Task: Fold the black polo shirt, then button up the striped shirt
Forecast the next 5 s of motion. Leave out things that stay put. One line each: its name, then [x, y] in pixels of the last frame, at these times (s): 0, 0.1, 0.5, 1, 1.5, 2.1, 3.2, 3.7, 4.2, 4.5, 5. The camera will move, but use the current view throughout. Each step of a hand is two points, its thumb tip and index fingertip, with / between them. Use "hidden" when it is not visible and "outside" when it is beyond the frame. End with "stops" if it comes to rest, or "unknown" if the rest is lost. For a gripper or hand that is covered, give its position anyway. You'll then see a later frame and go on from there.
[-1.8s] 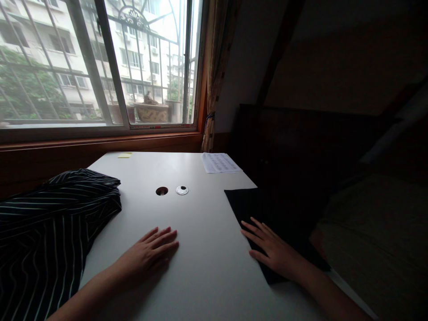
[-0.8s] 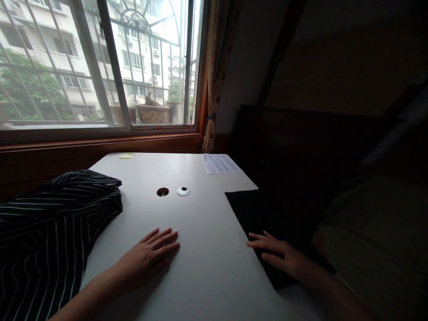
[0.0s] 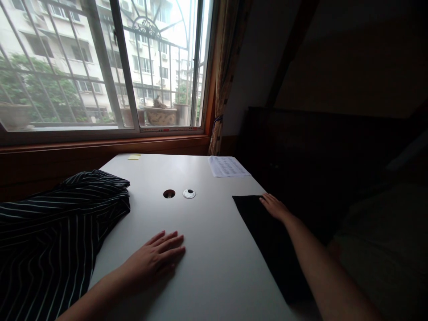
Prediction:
right hand: [261, 198]/[260, 194] [259, 197]/[260, 193] [220, 203]/[223, 195] [235, 208]/[232, 196] [302, 245]/[293, 227] [247, 250]/[248, 230] [269, 247]/[268, 229] [268, 246]/[265, 227] [269, 241]/[265, 224] [267, 249]/[267, 225] [264, 264]/[253, 246]

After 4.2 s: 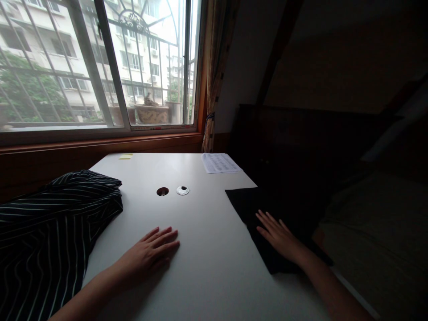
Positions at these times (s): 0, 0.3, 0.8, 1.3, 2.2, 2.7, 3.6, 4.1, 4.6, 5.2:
black shirt with white stripes: [54, 235] [54, 235] [54, 235] [54, 235] [54, 235] [54, 240] [170, 249] [177, 240] [189, 246] [176, 223]
left hand: [167, 258]/[181, 244] [167, 259]/[181, 243] [168, 259]/[181, 243] [168, 259]/[181, 244] [85, 201]/[85, 184] [59, 207]/[63, 199] outside [183, 297]/[199, 288] [151, 258]/[162, 248] [114, 212]/[117, 210]
right hand: [259, 230]/[256, 215] [257, 238]/[257, 216] [254, 251]/[244, 235] [226, 255]/[220, 232] unknown

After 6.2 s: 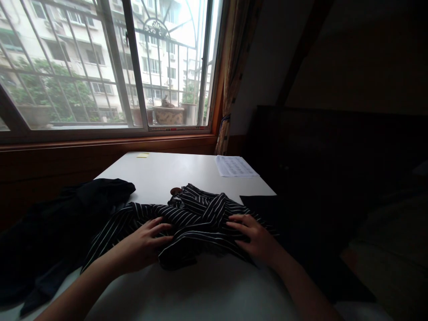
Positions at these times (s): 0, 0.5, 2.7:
black shirt with white stripes: [192, 227] [190, 230] [200, 223]
left hand: [156, 252]/[176, 241] [164, 255]/[179, 249] [124, 135]/[128, 138]
right hand: [239, 238]/[226, 223] [238, 243]/[220, 219] [247, 133]/[245, 139]

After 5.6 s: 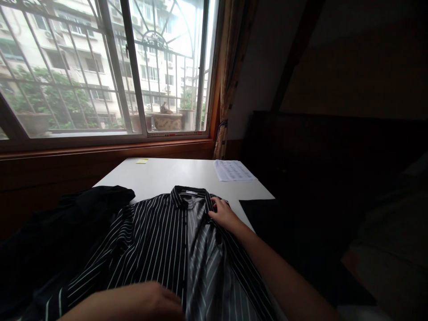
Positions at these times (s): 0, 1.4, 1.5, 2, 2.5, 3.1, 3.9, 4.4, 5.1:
black shirt with white stripes: [181, 260] [187, 265] [186, 266] [186, 268] stops
right hand: [211, 213]/[210, 201] [204, 212]/[202, 208] [201, 216]/[197, 208] [201, 222]/[197, 216] [203, 218]/[199, 216] [215, 218]/[213, 215] [209, 216]/[214, 215] [213, 221]/[203, 213] [202, 226]/[194, 226]

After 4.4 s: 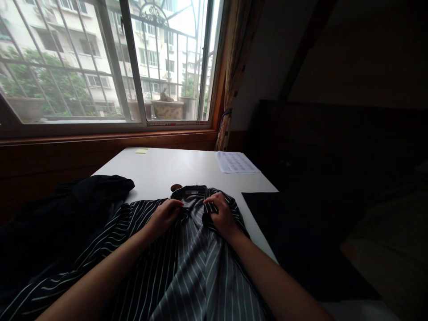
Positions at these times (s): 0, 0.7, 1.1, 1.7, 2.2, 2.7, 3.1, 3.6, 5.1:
left hand: [179, 210]/[183, 206] [177, 211]/[186, 212] [182, 217]/[186, 215] [181, 219]/[188, 216] [182, 217]/[185, 216] [183, 215]/[187, 211] [183, 215]/[184, 209] [185, 219]/[189, 213] [187, 220]/[190, 219]
right hand: [215, 213]/[205, 205] [203, 218]/[195, 218] [207, 221]/[202, 221] [217, 224]/[206, 224] [218, 221]/[213, 222] [205, 209]/[200, 211] [194, 222]/[190, 222] stops

